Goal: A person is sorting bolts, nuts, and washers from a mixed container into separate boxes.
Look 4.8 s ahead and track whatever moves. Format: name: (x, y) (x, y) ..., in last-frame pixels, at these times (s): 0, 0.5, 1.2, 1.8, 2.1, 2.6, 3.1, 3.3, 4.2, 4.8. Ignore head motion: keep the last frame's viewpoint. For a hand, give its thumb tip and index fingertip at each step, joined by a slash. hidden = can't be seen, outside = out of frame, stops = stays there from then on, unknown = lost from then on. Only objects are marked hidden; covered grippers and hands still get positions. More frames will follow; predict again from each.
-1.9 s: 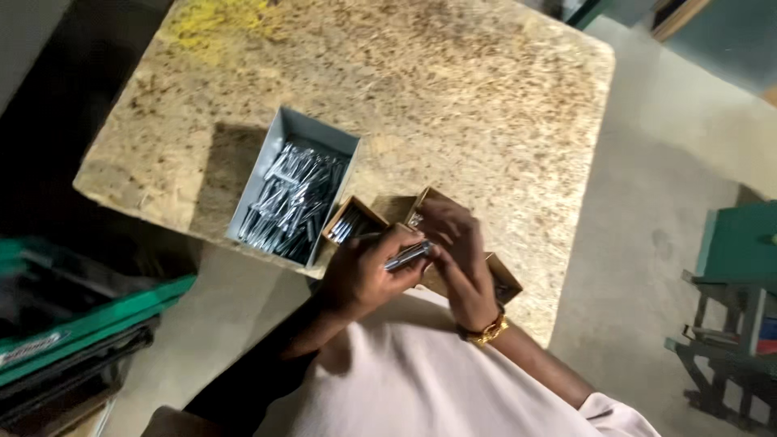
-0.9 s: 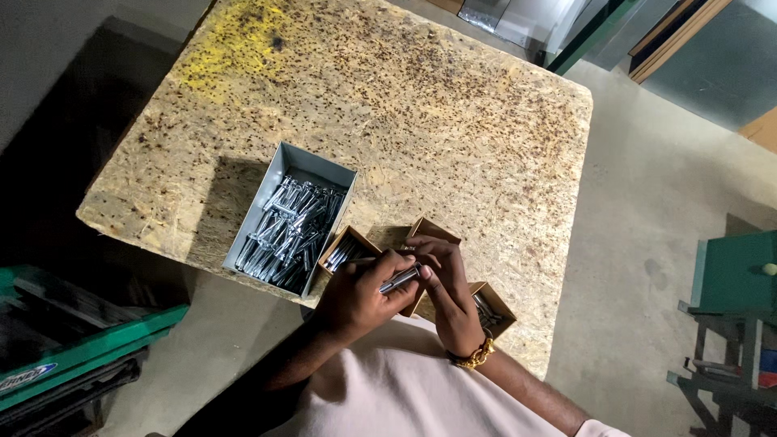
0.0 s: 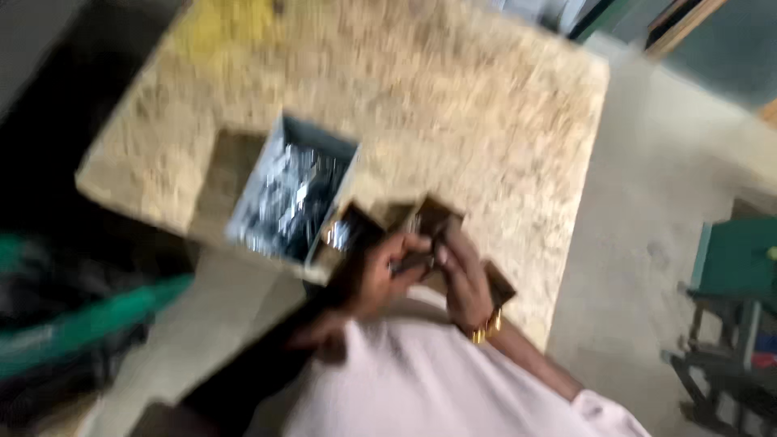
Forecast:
assembled steel anchor bolt: (412, 261) (415, 262) (311, 187) hidden hidden hidden hidden hidden hidden hidden
threaded steel bolt: hidden hidden hidden hidden hidden hidden hidden hidden (409, 218) (473, 276)
slotted steel sleeve: hidden hidden hidden hidden hidden (501, 277) hidden hidden hidden (440, 255)
left hand: (427, 268)/(429, 246) (426, 260)/(424, 250) (324, 200)/(321, 187) (467, 277)/(464, 271) (488, 294)/(489, 293) (503, 281)/(501, 274) (399, 208)/(377, 229) (373, 226)/(367, 227) (412, 223)/(411, 221) (449, 248)/(456, 232)
right hand: (445, 252)/(429, 244) (436, 244)/(425, 254) (464, 219)/(456, 229) (561, 276)/(538, 290) (594, 319)/(562, 325) (602, 321)/(573, 332) (526, 275)/(513, 297) (497, 263)/(477, 282) (418, 243)/(409, 246) (490, 286)/(489, 297)

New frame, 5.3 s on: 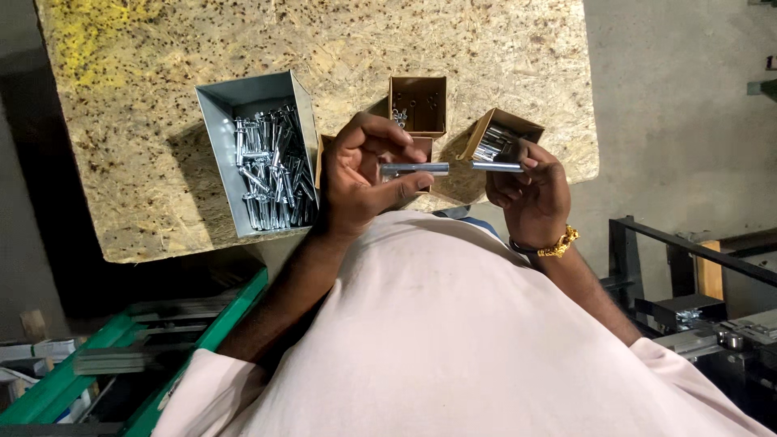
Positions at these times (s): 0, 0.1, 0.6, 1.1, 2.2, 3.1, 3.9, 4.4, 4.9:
threaded steel bolt: (498, 166) (499, 169) (497, 172) (498, 170) (513, 150) (530, 156) (520, 154) (513, 146) (496, 149)
slotted steel sleeve: (415, 168) (408, 172) (429, 170) (455, 168) (513, 147) (529, 152) (518, 152) (511, 143) (495, 148)
left hand: (433, 179)/(405, 140) (439, 184)/(412, 143) (450, 179)/(429, 147) (455, 180)/(447, 164) (451, 147)/(441, 143) (411, 165)/(410, 173) (419, 156)/(418, 167) (419, 145)/(420, 152) (474, 164)/(483, 153)
right hand: (526, 168)/(527, 176) (528, 170)/(528, 178) (525, 175)/(526, 182) (525, 169)/(527, 179) (531, 138)/(516, 168) (545, 148)/(533, 173) (536, 143)/(525, 168) (526, 138)/(517, 163) (513, 136)/(504, 167)

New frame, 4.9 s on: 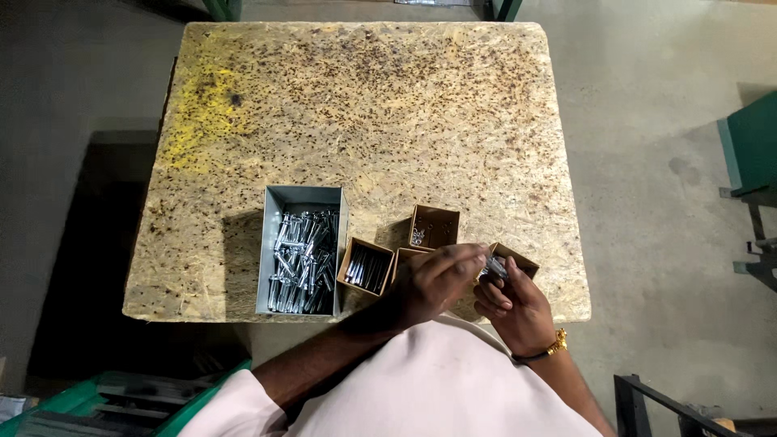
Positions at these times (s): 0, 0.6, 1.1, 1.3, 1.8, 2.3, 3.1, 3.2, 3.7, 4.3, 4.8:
threaded steel bolt: (497, 268) (531, 271) (562, 293) (560, 290) (498, 274) (479, 276) (466, 265) (464, 264) (465, 267) (466, 272) (469, 266)
slotted steel sleeve: (497, 267) (531, 272) (562, 295) (560, 292) (498, 274) (479, 276) (466, 265) (464, 264) (465, 267) (466, 272) (470, 266)
flat steel washer: (487, 256) (534, 262) (564, 287) (561, 284) hidden hidden hidden hidden hidden hidden (456, 261)
left hand: (478, 272)/(486, 264) (452, 205)/(451, 201) (435, 229)/(436, 232) (438, 230)/(439, 235) (488, 292)/(487, 271) (468, 289)/(466, 274) (451, 278)/(443, 270) (451, 281)/(440, 268) (445, 279)/(438, 270) (448, 288)/(437, 272) (451, 283)/(439, 268)
right hand: (512, 260)/(503, 284) (547, 269)/(536, 291) (573, 288)/(566, 312) (566, 285)/(561, 313) (513, 265)/(496, 280) (493, 263)/(484, 287) (483, 254)/(473, 281) (483, 253)/(474, 280) (485, 254)/(474, 283) stops

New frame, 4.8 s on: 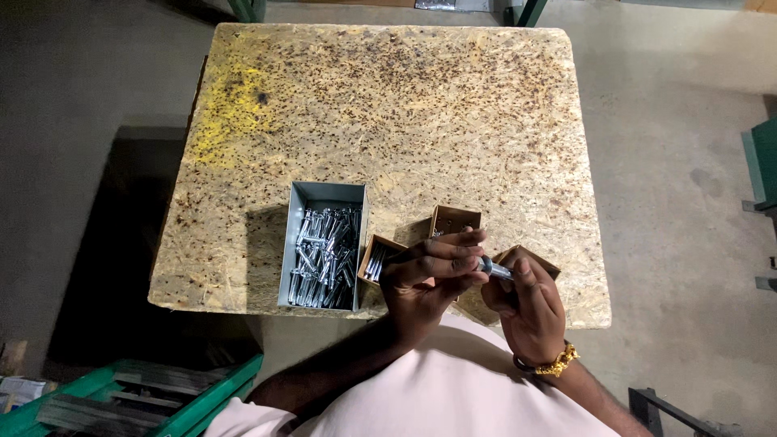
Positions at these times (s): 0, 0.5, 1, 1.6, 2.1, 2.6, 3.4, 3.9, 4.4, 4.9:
threaded steel bolt: (499, 271) (496, 268) (494, 267) (486, 273) (489, 272) (490, 280) (449, 270) (458, 266) (440, 272) (312, 249)
slotted steel sleeve: (500, 271) (496, 268) (497, 267) (486, 273) (489, 272) (492, 283) (449, 270) (458, 266) (440, 272) (312, 249)
small steel nut: (480, 263) (472, 262) (463, 261) (468, 266) (475, 270) (481, 274) hidden hidden hidden hidden
left hand: (485, 285)/(475, 270) (483, 278)/(475, 264) (474, 279)/(468, 252) (473, 283)/(465, 264) (483, 283)/(482, 252) (449, 259)/(449, 207) (438, 243)/(433, 271) (446, 274)/(436, 272) (430, 281)/(422, 272) (319, 255)/(317, 247)
right hand: (521, 261)/(505, 290) (515, 256)/(500, 286) (516, 252)/(504, 285) (511, 261)/(503, 291) (505, 255)/(494, 287) (504, 262)/(497, 295) (461, 281)/(470, 282) (479, 260)/(469, 277) (453, 253)/(469, 294) (453, 240)/(457, 236)

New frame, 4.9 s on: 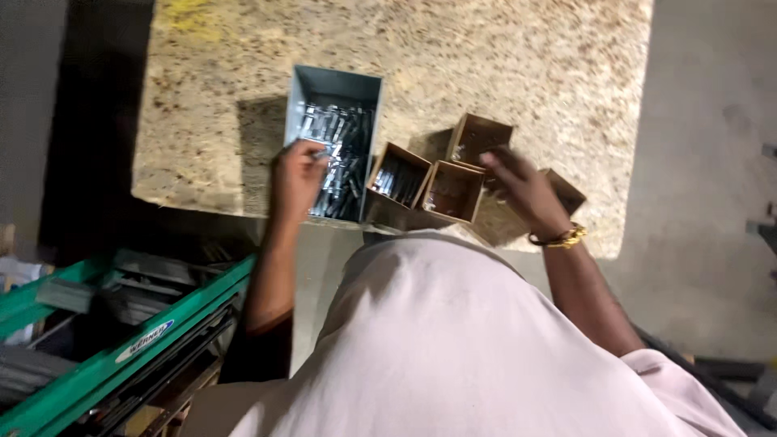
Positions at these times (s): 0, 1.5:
left hand: (326, 162)/(324, 153) (404, 180)/(398, 180)
right hand: (483, 159)/(485, 154) (530, 197)/(534, 183)

